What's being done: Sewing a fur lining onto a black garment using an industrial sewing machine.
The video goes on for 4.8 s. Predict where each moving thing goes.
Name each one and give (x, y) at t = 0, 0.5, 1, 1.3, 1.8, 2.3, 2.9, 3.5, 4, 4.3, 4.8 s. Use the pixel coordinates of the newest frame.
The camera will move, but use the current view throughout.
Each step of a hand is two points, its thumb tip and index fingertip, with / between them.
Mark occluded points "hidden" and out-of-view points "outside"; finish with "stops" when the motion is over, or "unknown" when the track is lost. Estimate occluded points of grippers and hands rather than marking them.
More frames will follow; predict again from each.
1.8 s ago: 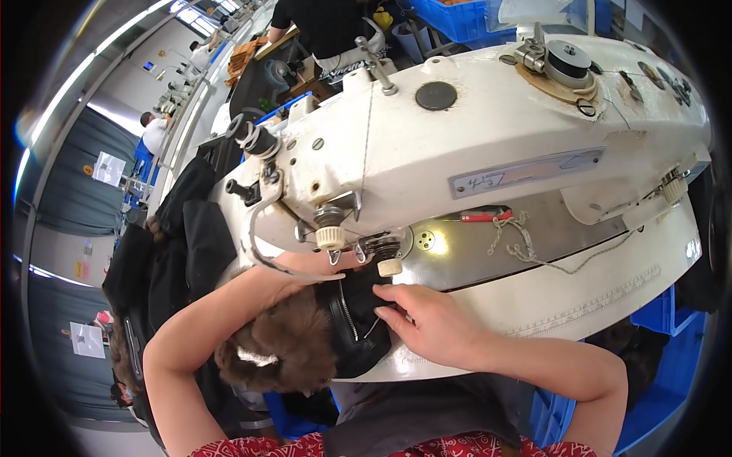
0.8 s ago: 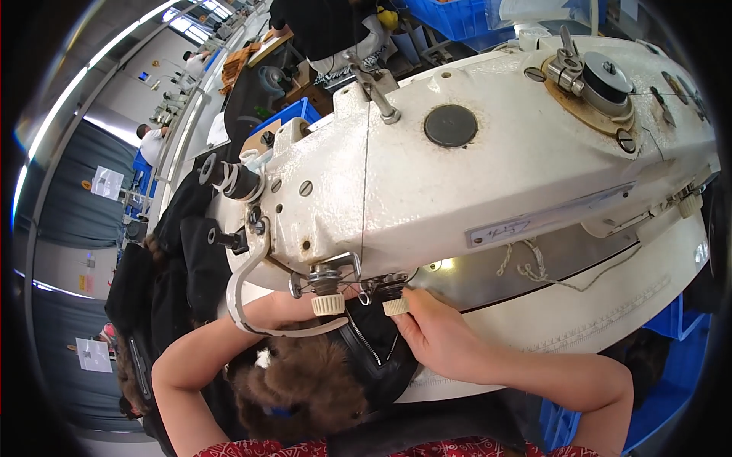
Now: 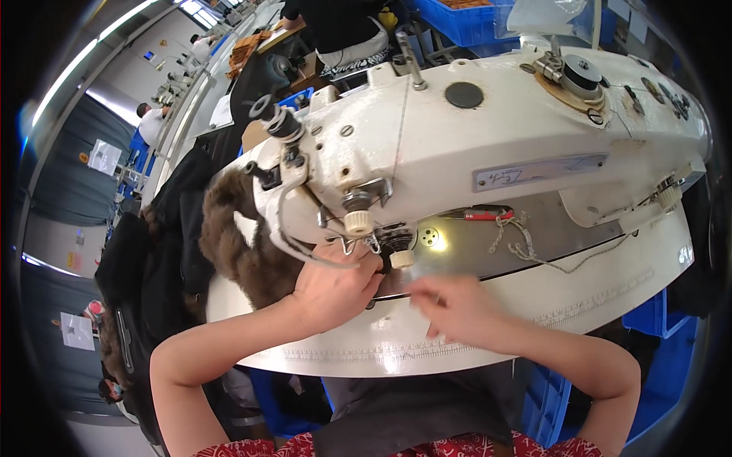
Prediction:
black zippered bag with brown fur trim: (280, 251) (287, 248) (299, 266) (313, 306) (314, 303) (314, 300) (302, 290) (314, 295) (313, 293) (316, 289) (311, 286)
left hand: (376, 275)/(368, 273) (382, 266)/(379, 265) (375, 312)/(369, 271) (391, 317)/(385, 274) (401, 307)/(387, 276) (395, 297)/(380, 278) (403, 290)/(394, 267) (403, 285)/(388, 267) (400, 272)/(383, 270) (401, 265)/(396, 250) (396, 263)/(384, 261)
right hand: (411, 304)/(400, 296) (401, 272)/(406, 260) (425, 276)/(425, 268) (430, 294)/(415, 273) (440, 290)/(416, 273) (434, 281)/(418, 267) (437, 271)/(430, 264) (438, 281)/(433, 262) (433, 268)/(415, 250) (444, 273)/(428, 253) (435, 263)/(422, 253)

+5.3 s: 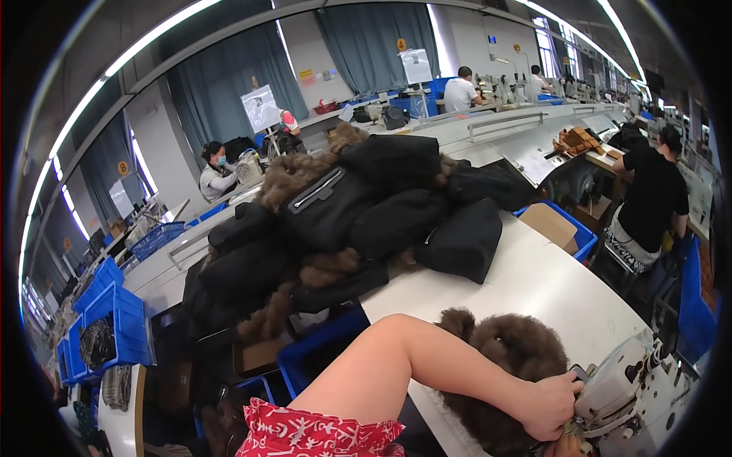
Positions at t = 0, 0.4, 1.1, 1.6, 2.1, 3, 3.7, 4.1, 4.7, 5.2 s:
black zippered bag with brown fur trim: (509, 377) (517, 367) (456, 381) (441, 416) (462, 404) (453, 402) (467, 389) (479, 355) (484, 351) (463, 319)
left hand: (558, 430)/(549, 419) (563, 428)/(558, 414) outside/(508, 456) outside (437, 438)/(427, 423) outside (445, 449)/(474, 415) (460, 423)/(478, 377) (453, 413)/(465, 404) (437, 359)/(446, 355)
right hand: (555, 444)/(568, 423) (559, 442)/(574, 417) (535, 446)/(552, 433) outside outside/(538, 431) (474, 441)/(510, 391) (509, 408)/(529, 375) (473, 403)/(514, 377) (500, 389)/(529, 372) (470, 354)/(493, 323)

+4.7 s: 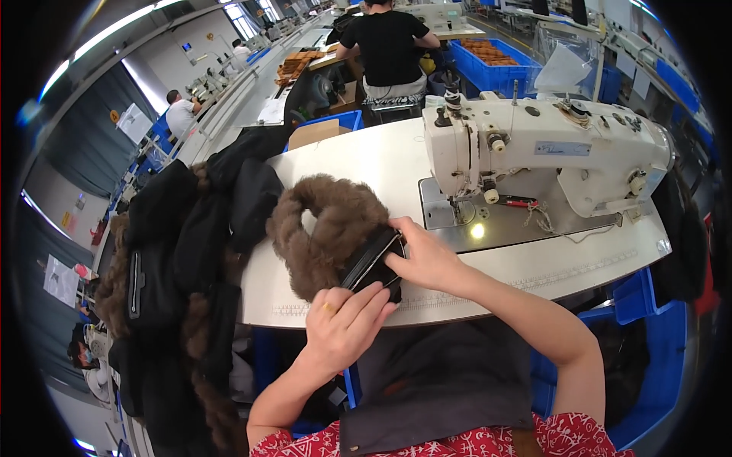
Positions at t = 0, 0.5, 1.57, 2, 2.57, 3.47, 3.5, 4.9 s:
black zippered bag with brown fur trim: (343, 246) (304, 245) (332, 257) (358, 227) (362, 219) (359, 219) (359, 218) (371, 227)
left hand: (382, 302)/(377, 287) (325, 291)/(327, 281) (340, 287)/(328, 276) (321, 287)/(302, 284) (325, 270)/(329, 276) (322, 256)/(338, 258) (322, 256)/(338, 259) (332, 254)/(340, 256)
right hand: (392, 254)/(396, 223) (338, 259)/(322, 221) (351, 241)/(343, 229) (371, 266)/(354, 244) (357, 243)/(336, 228) (369, 256)/(350, 242) (371, 251)/(353, 239) (377, 246)/(362, 233)

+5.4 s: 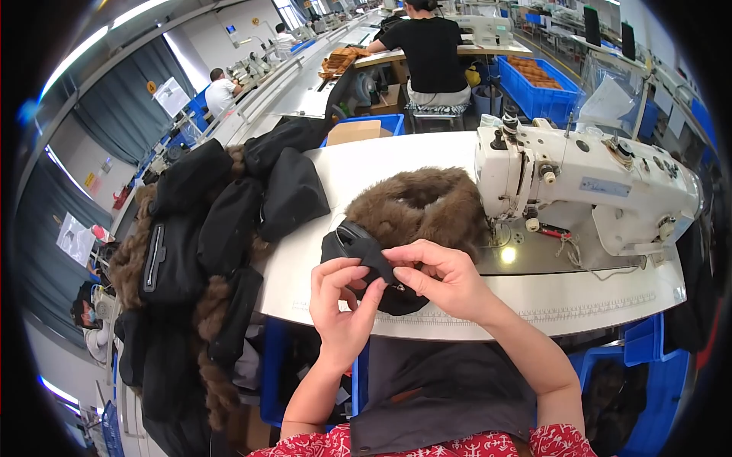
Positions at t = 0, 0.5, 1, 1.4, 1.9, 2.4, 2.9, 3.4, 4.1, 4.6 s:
black zippered bag with brown fur trim: (400, 234) (397, 235) (391, 236) (392, 236) (393, 236) (395, 234) (380, 233) (391, 235) (389, 240) (404, 256)
left hand: (382, 283)/(366, 271) (375, 278)/(369, 277) (376, 281)/(365, 273) (370, 277)/(362, 276) (372, 274)/(368, 270) (352, 262)/(358, 246) (333, 256)/(347, 241) (342, 255)/(362, 246) (341, 256)/(335, 260) (364, 308)/(343, 299)
right hand: (402, 275)/(388, 258) (403, 267)/(392, 252) (401, 272)/(391, 247) (406, 267)/(395, 251) (398, 275)/(388, 254) (390, 272)/(376, 245) (370, 265)/(358, 245) (402, 282)/(399, 263) (504, 444)/(491, 436) (425, 293)/(411, 261)

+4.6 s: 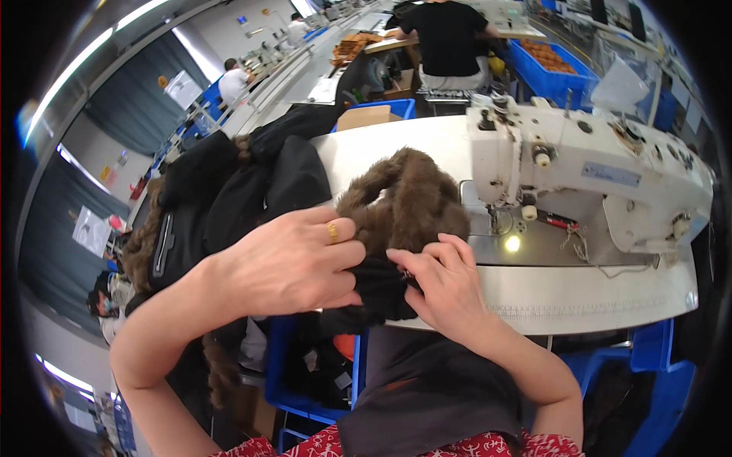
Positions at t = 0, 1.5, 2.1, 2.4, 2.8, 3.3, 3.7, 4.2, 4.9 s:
black zippered bag with brown fur trim: (391, 242) (436, 255) (431, 262) (435, 253) (433, 251) (433, 258) (433, 259) (435, 261) (442, 267)
left hand: (347, 293)/(325, 283) (399, 280)/(392, 270) (406, 281)/(414, 269) (411, 282)/(415, 276) (412, 277)/(416, 273) (418, 294)/(414, 269) (414, 286)/(410, 271) (418, 282)/(416, 266) (430, 278)/(432, 265)
right hand: (417, 281)/(399, 248) (447, 274)/(448, 263) (430, 295)/(437, 275) (441, 289)/(437, 268) (437, 291)/(431, 264) (437, 287)/(439, 272) (454, 283)/(445, 263) (454, 281)/(450, 263) (436, 306)/(447, 271)

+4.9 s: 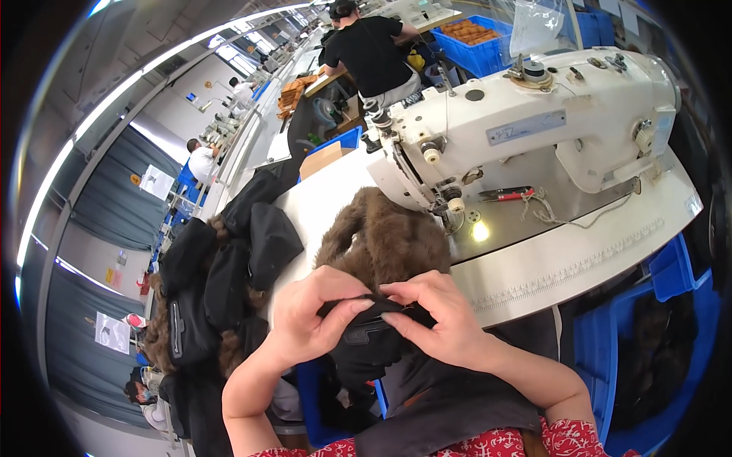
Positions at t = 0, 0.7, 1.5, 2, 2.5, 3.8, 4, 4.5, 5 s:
black zippered bag with brown fur trim: (377, 288) (373, 287) (369, 287) (364, 289) (343, 323) (409, 328) (411, 325) (413, 332) (410, 323)
left hand: (365, 302)/(359, 292) (351, 338)/(344, 328) (357, 359)/(349, 348) (339, 351)/(328, 338) (299, 382)/(273, 369) (445, 242)/(438, 225) (447, 241)/(447, 220) (449, 245)/(442, 241) (447, 247)/(449, 226)
right hand: (392, 322)/(388, 289) (386, 333)/(383, 317) (389, 335)/(394, 326) (388, 339)/(378, 324) (365, 391)/(333, 311) (474, 199)/(473, 225) (482, 190)/(479, 218) (479, 197)/(484, 223) (469, 279)/(452, 267)

